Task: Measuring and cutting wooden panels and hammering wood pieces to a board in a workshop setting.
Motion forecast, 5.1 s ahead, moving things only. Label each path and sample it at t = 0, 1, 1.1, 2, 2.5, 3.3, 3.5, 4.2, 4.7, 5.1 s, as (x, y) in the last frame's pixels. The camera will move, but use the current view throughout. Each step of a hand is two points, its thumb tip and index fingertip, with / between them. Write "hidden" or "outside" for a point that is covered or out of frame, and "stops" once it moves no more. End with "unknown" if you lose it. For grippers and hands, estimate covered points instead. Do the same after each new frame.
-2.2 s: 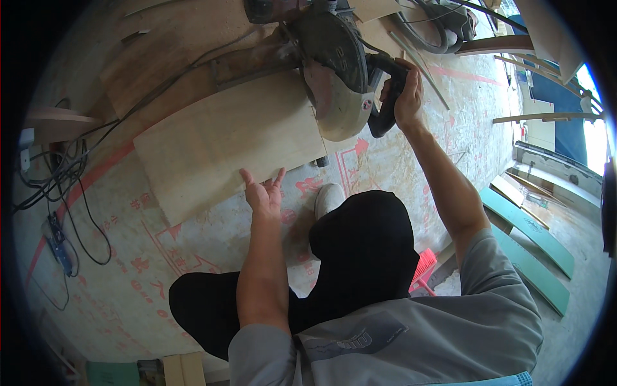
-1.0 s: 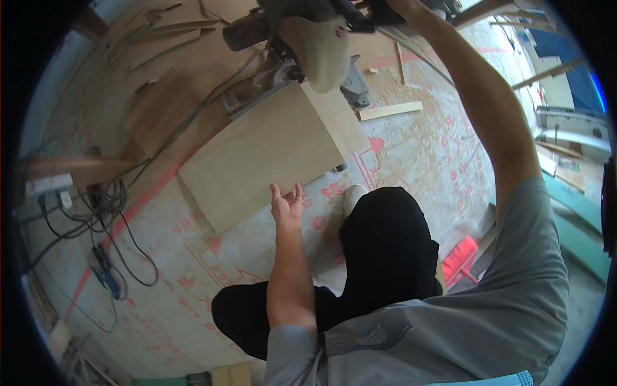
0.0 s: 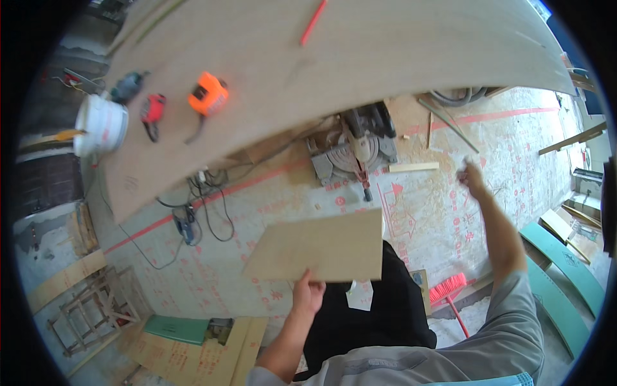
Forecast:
plain rectangular plywood panel: (320, 248) (301, 35) (286, 39) (212, 104) stops
orange tape measure: (207, 94) (250, 109) (245, 119) (239, 270) (249, 271) (244, 317) (256, 342) (340, 349) (305, 345) (301, 353)
plywood panel with stickers: (419, 289) (419, 289) (419, 289) (419, 289) (419, 289) (419, 289) (410, 292) (440, 305) (399, 311) (396, 314)
left hand: (308, 268)/(311, 265) (237, 116)/(230, 88) (232, 124)/(222, 99) (268, 317)/(276, 296) (271, 322)/(276, 312) (307, 326)/(300, 332) (313, 335)/(308, 342) (379, 349)/(372, 355) (338, 348)/(331, 353) (325, 356)/(318, 362)
right hand: (465, 162)/(460, 163) (408, 149)/(390, 136) (374, 138)/(356, 130) (261, 313)/(261, 311) (333, 359)/(333, 356) (408, 292)/(414, 290) (418, 287)/(423, 282) (448, 327)/(446, 321) (433, 333)/(431, 325) (437, 335)/(435, 327)

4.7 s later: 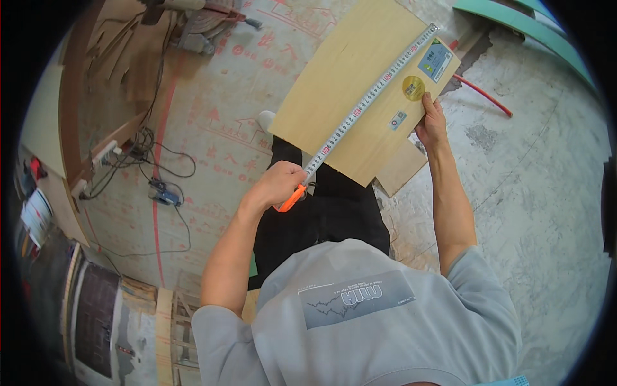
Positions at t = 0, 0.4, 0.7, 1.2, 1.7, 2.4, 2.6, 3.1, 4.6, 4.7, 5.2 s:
orange tape measure: (291, 198) (287, 216) (284, 217) (281, 221) (312, 206) (304, 190) (310, 184) (334, 198) (354, 191) (356, 187) (316, 195)
plywood panel with stickers: (364, 89) (357, 91) (355, 86) (356, 83) (426, 77) (426, 104) stops
plywood panel with red stamp: (401, 169) (401, 169) (401, 169) (401, 169) (401, 169) (401, 169) (401, 169) (382, 153) (381, 108) (387, 104) (383, 161)
left hand: (308, 173)/(305, 185) (298, 193)/(298, 206) (295, 193)/(296, 205) (295, 194)/(296, 207) (323, 180)/(325, 194) (311, 172)/(313, 182) (317, 168)/(318, 178) (339, 182)/(342, 190) (361, 170)/(362, 181) (363, 167)/(364, 177) (320, 176)/(323, 185)
right hand: (428, 93)/(420, 86) (429, 86)/(418, 78) (433, 84)/(422, 74) (438, 79)/(427, 69) (444, 97)/(444, 91) (405, 131)/(404, 132) (401, 141)/(405, 140) (393, 156)/(396, 157) (403, 134)/(400, 129) (404, 136)/(405, 130) (396, 158)/(392, 142)

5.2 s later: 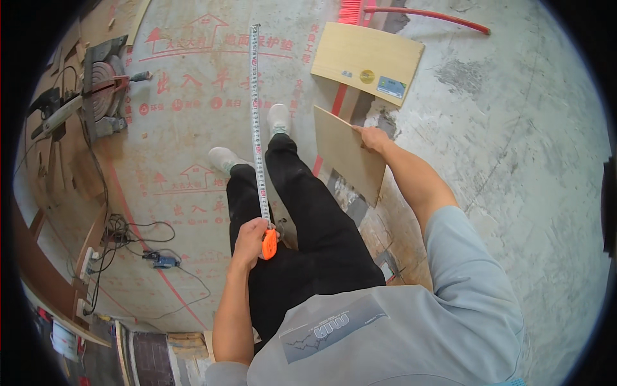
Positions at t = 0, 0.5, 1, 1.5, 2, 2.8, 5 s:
orange tape measure: (269, 244) (283, 262) (256, 330) (207, 371) outside outside hidden
plywood panel with red stamp: (349, 154) (340, 146) (214, 270) (178, 370) outside outside hidden
left hand: (265, 220)/(274, 228) (278, 233)/(288, 235) (249, 285)/(259, 267) (196, 343)/(195, 335) (194, 377)/(189, 370) (179, 380)/(176, 373) unknown
right hand: (364, 144)/(352, 126) (364, 148)/(358, 125) (300, 229)/(275, 227) (158, 357)/(146, 354) (135, 354)/(132, 340) (129, 372)/(121, 365) (30, 240)/(35, 233)

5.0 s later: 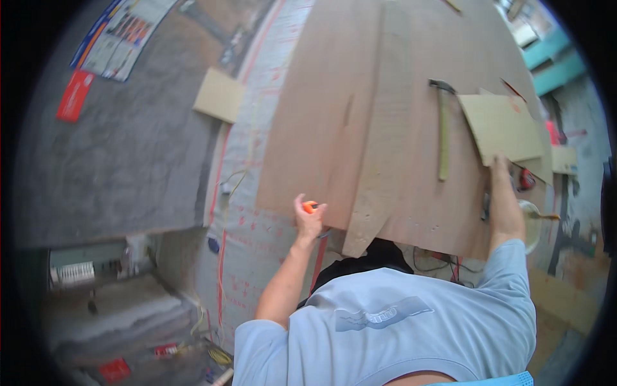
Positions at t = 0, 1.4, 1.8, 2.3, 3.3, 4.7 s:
orange tape measure: (309, 207) (282, 178) stops
claw hammer with yellow-green handle: (443, 127) (362, 183) (360, 179) (301, 97) (329, 188) (365, 55)
long tapered plywood strip: (388, 125) (396, 143) (393, 125) (321, 117) (323, 120) (294, 133)
left hand: (323, 205)/(304, 198) (373, 234)/(375, 236) (371, 233)/(372, 235) (300, 199)/(319, 210) (315, 207)/(331, 212) (273, 248)/(294, 259)
right hand: (496, 150)/(495, 155) (393, 207)/(389, 184) (379, 186)/(369, 182) (338, 151)/(325, 123) (360, 216)/(348, 180) (368, 73)/(372, 62)

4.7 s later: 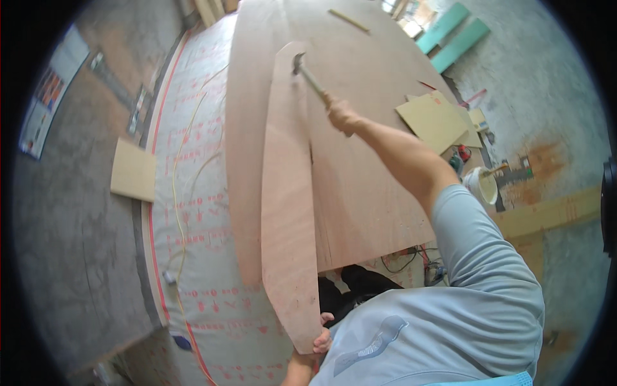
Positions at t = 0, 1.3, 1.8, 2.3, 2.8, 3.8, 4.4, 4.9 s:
orange tape measure: (276, 241) (276, 241) (271, 237) (278, 244) (323, 267) (326, 272) (292, 236) (302, 228)
claw hammer with yellow-green handle: (318, 89) (422, 215) (409, 204) (448, 201) stops
long tapered plywood strip: (287, 183) (362, 159) (362, 159) (371, 154) (372, 126) (403, 163) (417, 167) (416, 175)
left hand: (298, 318)/(331, 317) (341, 292)/(336, 299) (279, 246)/(263, 223) (284, 248)/(282, 235) (327, 246)/(330, 243) (329, 267)/(322, 270) (304, 237)/(295, 242) (303, 227)/(296, 230)
right hand: (327, 105)/(325, 94) (431, 248)/(433, 224) (411, 248)/(425, 229) (380, 275)/(405, 258) (384, 254)/(398, 238) (404, 227)/(408, 230) (409, 245)/(430, 226) (411, 245)/(430, 224)

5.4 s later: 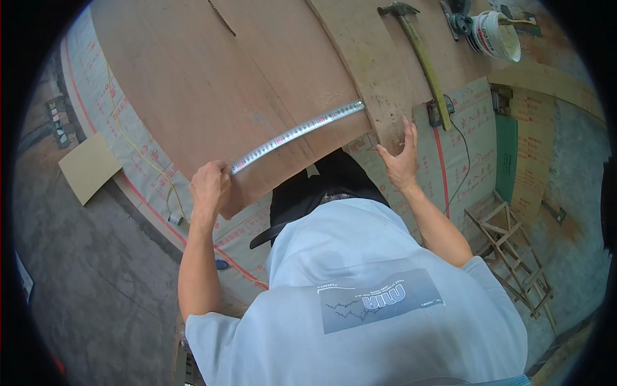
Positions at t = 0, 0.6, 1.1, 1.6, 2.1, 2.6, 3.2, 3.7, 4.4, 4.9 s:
orange tape measure: (222, 176) (211, 189) (223, 172) (223, 170) (219, 168) (218, 167) (221, 166) (220, 166) (216, 167) (216, 171)
right hand: (379, 144)/(405, 115) (361, 101)/(355, 92) (372, 105)/(396, 76) (373, 121)/(398, 85) (365, 107)/(373, 77) (362, 93)/(364, 73) (373, 117)/(395, 79) (374, 117)/(394, 78) (386, 108)/(407, 75) (428, 101)/(423, 89)

